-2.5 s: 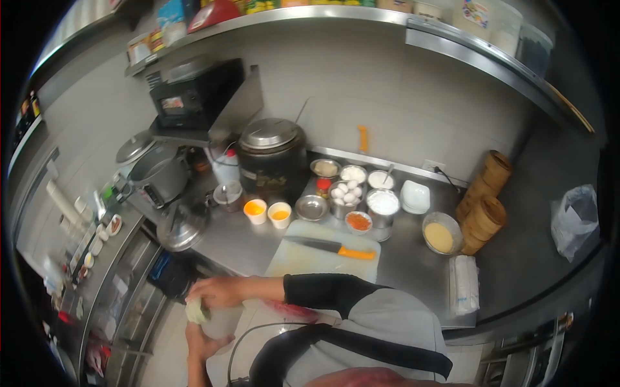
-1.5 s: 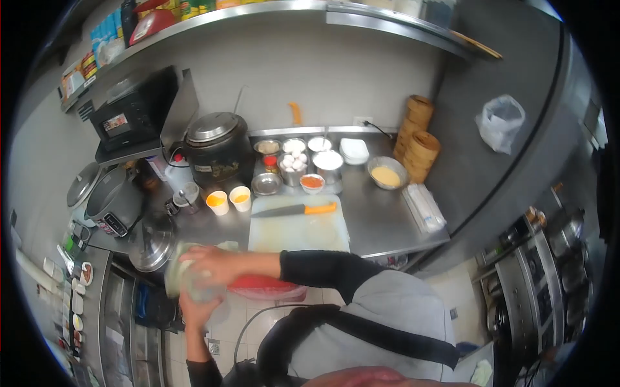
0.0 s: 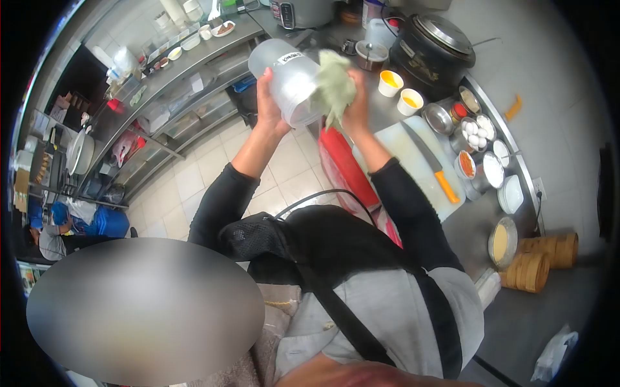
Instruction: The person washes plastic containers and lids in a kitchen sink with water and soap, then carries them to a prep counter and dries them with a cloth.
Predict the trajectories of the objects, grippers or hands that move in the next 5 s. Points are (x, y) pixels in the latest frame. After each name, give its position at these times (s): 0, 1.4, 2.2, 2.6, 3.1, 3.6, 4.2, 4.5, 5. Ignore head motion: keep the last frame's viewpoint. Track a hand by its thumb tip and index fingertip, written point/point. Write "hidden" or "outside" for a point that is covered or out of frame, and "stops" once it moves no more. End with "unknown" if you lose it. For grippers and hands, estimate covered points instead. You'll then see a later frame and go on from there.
clear plastic container: (289, 81) (290, 76) (285, 94) (276, 100) (321, 82) (300, 84) (237, 66) (282, 89) (279, 78)
light green cloth: (333, 87) (301, 66) (340, 79) (318, 120) (312, 64) (287, 64) (321, 120) (307, 52) (329, 81)
left hand: (267, 69)/(298, 66) (283, 75)/(283, 65) (263, 109)/(267, 108) (257, 89)/(257, 86) (297, 103)/(287, 80) (250, 65)/(263, 64) (224, 61)/(227, 53) (270, 87)/(273, 59) (299, 104)/(313, 64)
right hand: (329, 89)/(340, 74) (319, 70)/(320, 58) (335, 68)/(316, 72) (326, 95)/(311, 99) (301, 87)/(299, 74) (280, 73)/(279, 63) (348, 92)/(314, 84) (304, 47)/(309, 38) (307, 88)/(329, 58)

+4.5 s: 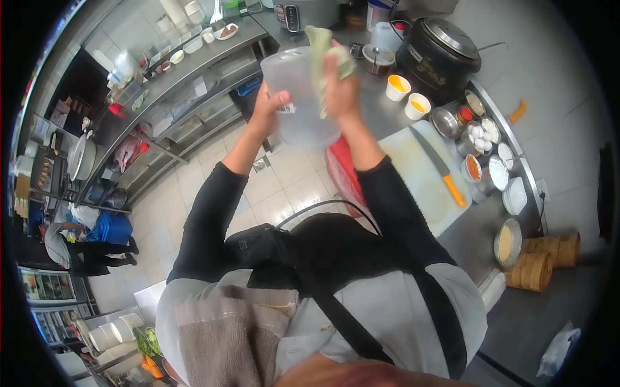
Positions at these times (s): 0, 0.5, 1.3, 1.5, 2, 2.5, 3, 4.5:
clear plastic container: (299, 97) (294, 86) (345, 69) (313, 69) (303, 74) (303, 106) (304, 112) (423, 136)
light green cloth: (327, 60) (348, 90) (313, 110) (361, 80) (386, 81) (368, 83) (288, 158) (457, 202)
left hand: (288, 95)/(288, 65) (317, 112)/(332, 73) (324, 98)/(330, 78) (291, 73)/(305, 65) (254, 78)/(275, 77) (275, 80)/(276, 86) (269, 67)/(268, 72) (411, 160)/(408, 119)
right hand: (326, 56)/(328, 45) (326, 97)/(346, 66) (312, 121)/(313, 102) (364, 68)/(371, 54) (378, 70)/(372, 65) (333, 113)/(332, 93) (344, 90)/(305, 93) (441, 204)/(448, 197)

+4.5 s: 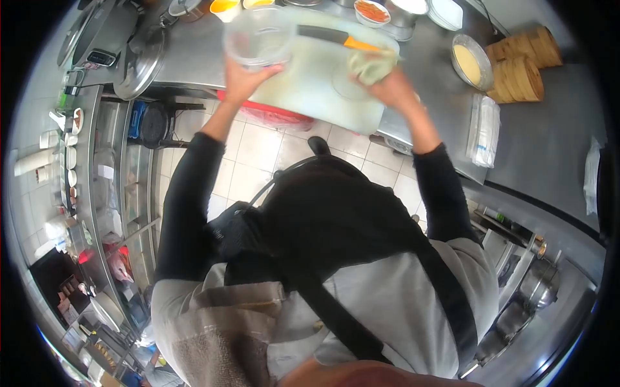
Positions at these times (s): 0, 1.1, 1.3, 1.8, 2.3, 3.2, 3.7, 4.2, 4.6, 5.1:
clear plastic container: (259, 41) (274, 39) stops
light green cloth: (372, 65) (135, 218) (135, 222) (150, 201) (136, 196) (136, 191) (134, 187) (123, 169) (134, 184) (143, 211)
round clear plastic lid: (356, 81) (155, 193) (155, 187) (151, 175) (156, 176) (143, 173) (121, 190) (102, 185) (142, 160) (151, 174)
left hand: (278, 69)/(238, 35) (130, 216)/(143, 172) (128, 215)/(140, 174) (128, 199)/(143, 153) (132, 172)/(137, 158) (117, 189)/(129, 174) (122, 197)/(124, 196) (104, 197)/(110, 179) (135, 169)/(139, 159) (128, 192)/(136, 157)
right hand: (354, 82)/(357, 67) (160, 198)/(140, 195) (158, 205)/(141, 203) (170, 193)/(161, 190) (145, 181)/(137, 163) (171, 168)/(154, 170) (135, 167)/(132, 153) (122, 152)/(124, 136) (140, 158)/(135, 145) (149, 172)/(135, 169)

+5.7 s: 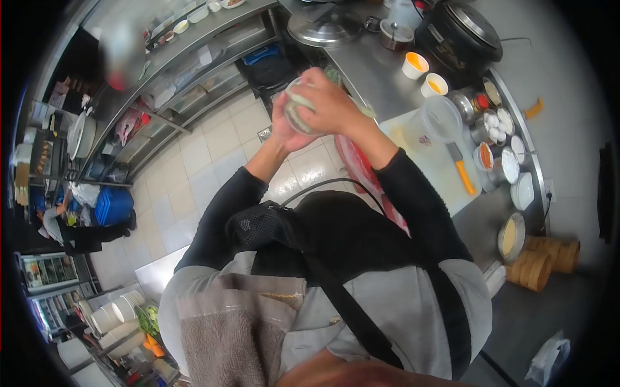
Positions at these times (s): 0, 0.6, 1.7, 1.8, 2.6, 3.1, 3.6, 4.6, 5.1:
light green cloth: (298, 108) (312, 96) (322, 110) (313, 138) (482, 241) (479, 206) (479, 206) (479, 206) hidden
round clear plastic lid: (304, 106) (302, 111) (312, 115) (313, 116) (350, 161) (385, 163) (434, 170) (434, 170) hidden
left hand: (278, 91)/(320, 85) (272, 93)/(307, 84) (293, 99)/(325, 101) (295, 101)/(329, 104) (342, 140)/(372, 147) (382, 151)/(404, 151) (401, 178)/(395, 170) (230, 157)/(222, 154) (218, 139)/(206, 140)
right hand: (307, 103)/(299, 90) (322, 77)/(314, 71) (312, 134)/(314, 116) (317, 154)/(317, 138) (473, 236)/(482, 239) (471, 192)/(480, 181) (440, 205)/(445, 193) (301, 57)/(307, 46) (255, 12)/(255, 12)

